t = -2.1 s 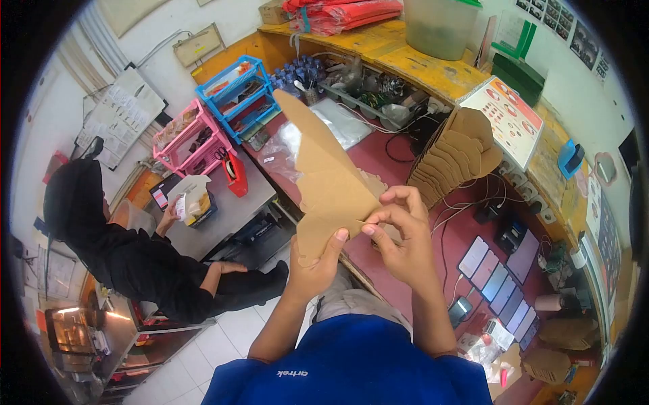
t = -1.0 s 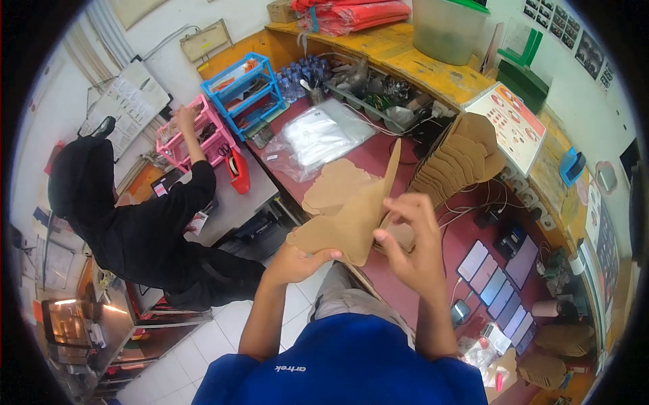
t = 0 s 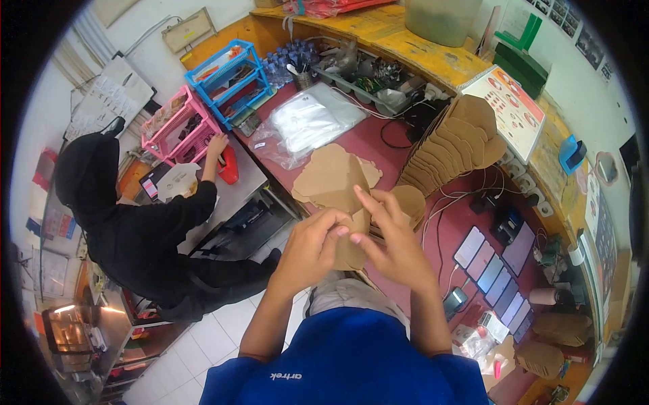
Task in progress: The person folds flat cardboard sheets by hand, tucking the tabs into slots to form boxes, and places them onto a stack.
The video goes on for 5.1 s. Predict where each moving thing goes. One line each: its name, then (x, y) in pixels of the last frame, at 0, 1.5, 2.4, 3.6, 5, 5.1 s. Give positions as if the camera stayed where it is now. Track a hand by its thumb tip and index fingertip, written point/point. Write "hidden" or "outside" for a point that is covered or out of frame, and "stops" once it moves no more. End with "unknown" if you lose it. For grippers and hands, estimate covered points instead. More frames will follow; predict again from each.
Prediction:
brown cardboard box blank: (351, 225) (353, 244) (357, 253) (335, 242) (328, 241) (327, 242)
left hand: (342, 227)/(347, 219) (349, 216)/(343, 197) (359, 221)/(359, 219) (329, 242)/(336, 219) (320, 239)/(331, 218) (320, 239)/(331, 219)
right hand: (355, 235)/(355, 194) (356, 225)/(362, 219) (365, 225)/(367, 225) (380, 228)/(364, 222) (363, 235)/(353, 219) (365, 235)/(353, 219)

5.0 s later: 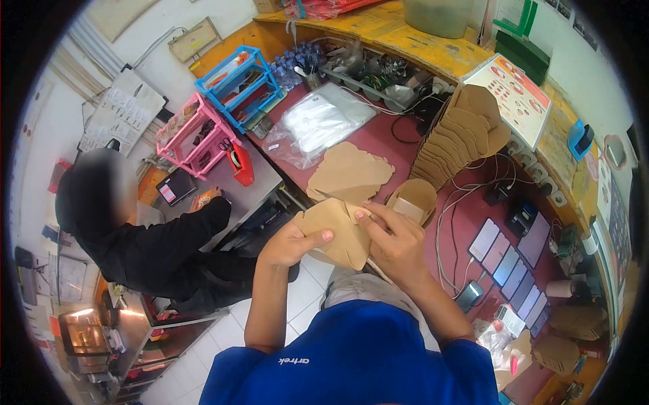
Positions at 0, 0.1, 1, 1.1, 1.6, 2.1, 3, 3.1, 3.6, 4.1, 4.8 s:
brown cardboard box blank: (338, 233) (337, 234) (341, 231) (341, 231) (347, 231) (365, 242) (358, 239) (357, 237) (349, 214) (379, 220) (380, 194)
left hand: (330, 232)/(340, 212) (330, 232)/(341, 212) (334, 231)/(344, 211) (335, 231)/(344, 212) (347, 231)/(353, 212) (363, 230)/(371, 221) (362, 228)/(368, 218) (362, 227)/(368, 217) (369, 245)/(374, 234) (375, 275)/(387, 273) (394, 230)/(391, 202)
right hand: (372, 226)/(360, 210) (373, 226)/(361, 210) (373, 222)/(370, 216) (373, 220)/(370, 214) (376, 219)/(373, 213) (384, 216)/(380, 214) (379, 221)/(379, 215) (376, 221)/(378, 213) (384, 231)/(385, 225) (409, 206)/(403, 192) (410, 209)/(406, 190)

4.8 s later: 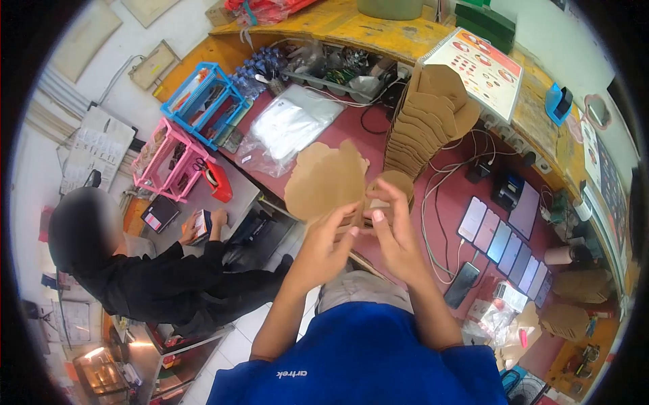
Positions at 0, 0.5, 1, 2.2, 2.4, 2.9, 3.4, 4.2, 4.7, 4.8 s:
brown cardboard box blank: (345, 197) (345, 221) (344, 237) (349, 260) (336, 256) (343, 260) (325, 248) (356, 218) (340, 223) (331, 216)
left hand: (365, 233)/(359, 204) (334, 224)/(331, 199) (341, 220)/(335, 199) (345, 234)/(343, 228) (332, 229)/(326, 224) (343, 257)/(338, 246) (320, 234)/(324, 226) (366, 257)/(370, 227) (344, 253)/(345, 227) (342, 258)/(346, 228)
right hand: (378, 209)/(372, 188) (348, 230)/(351, 200) (345, 228)/(347, 205) (356, 233)/(356, 227) (349, 244)/(352, 232) (365, 247)/(368, 234) (343, 267)/(357, 222) (376, 229)/(382, 208) (338, 265)/(365, 192) (333, 260)/(359, 190)

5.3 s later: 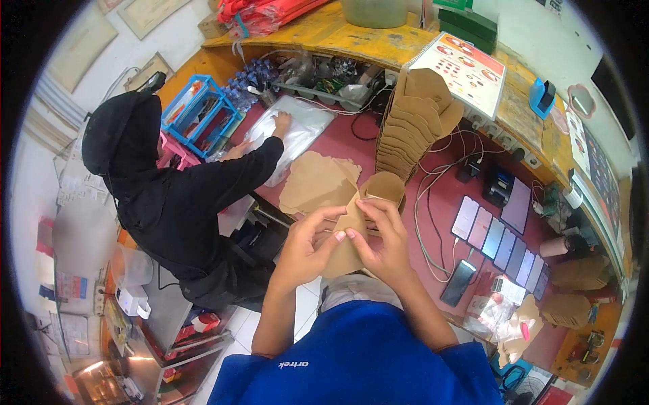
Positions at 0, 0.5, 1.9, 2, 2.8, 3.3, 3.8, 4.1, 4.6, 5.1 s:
brown cardboard box blank: (343, 238) (340, 241) (323, 207) (322, 200) (322, 185) (319, 191) (312, 196) (311, 196) (312, 196) (324, 193)
left hand: (343, 234)/(345, 211) (339, 226)/(332, 206) (315, 215)/(323, 194) (322, 213)/(327, 190) (336, 221)/(339, 206) (340, 223)/(343, 209) (334, 226)/(334, 210) (336, 226)/(335, 210) (335, 214)/(324, 198) (334, 225)/(325, 202)
right hand: (350, 230)/(360, 200) (348, 230)/(350, 219) (351, 245)/(346, 243) (352, 240)/(349, 236) (362, 215)/(363, 211) (361, 216)/(362, 211) (357, 212)/(356, 206) (361, 214)/(357, 207) (350, 212)/(352, 203) (362, 222)/(365, 217)

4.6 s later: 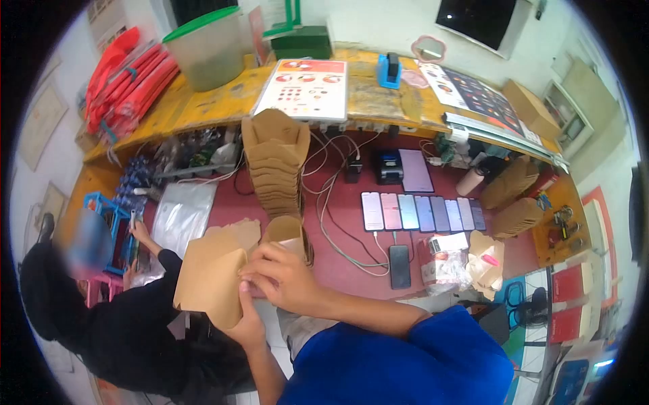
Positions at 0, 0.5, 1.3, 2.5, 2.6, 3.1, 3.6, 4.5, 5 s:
brown cardboard box blank: (215, 275) (222, 268) (230, 264) (224, 283) (227, 288) (265, 312) (268, 301) (242, 293) (246, 291)
left hand: (242, 280)/(227, 271) (247, 289)/(229, 274) (252, 286)/(248, 267) (247, 302)/(234, 286) (246, 306)/(232, 289) (268, 331)/(262, 316) (272, 322)/(267, 309) (241, 312)/(217, 280) (237, 287)/(234, 285)
right hand: (250, 273)/(247, 265) (263, 276)/(263, 271) (267, 265)/(267, 259) (251, 294)/(253, 279) (253, 296)/(253, 278) (263, 280)/(246, 270) (274, 274)/(276, 273) (251, 280)/(251, 276) (245, 294)/(237, 273)

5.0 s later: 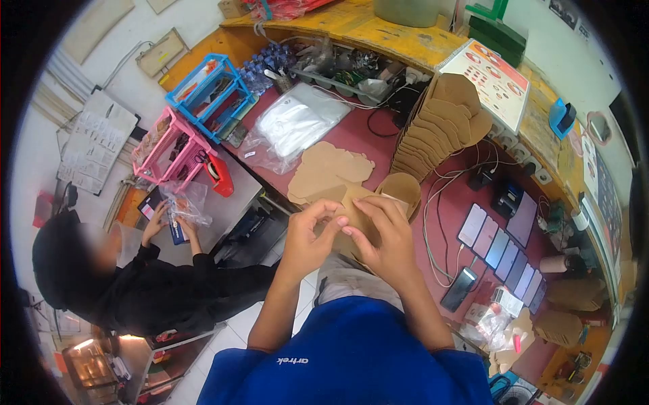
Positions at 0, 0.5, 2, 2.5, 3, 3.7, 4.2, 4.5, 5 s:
brown cardboard box blank: (352, 225) (349, 240) (349, 258) (348, 260) (342, 265) (354, 264) (362, 246) (366, 246) (359, 239)
left hand: (345, 215)/(341, 211) (343, 217)/(334, 208) (341, 225)/(343, 222) (339, 233)/(339, 227) (331, 238)/(329, 234) (347, 233)/(348, 231) (358, 216)/(358, 209) (362, 217)/(362, 210) (303, 211)/(298, 198)
right hand: (350, 227)/(358, 203) (350, 227)/(356, 213) (355, 229)/(355, 225) (357, 234)/(358, 230) (348, 237)/(348, 232) (362, 231)/(362, 230) (374, 219)/(376, 217) (377, 219)/(378, 217) (381, 212)/(385, 209)

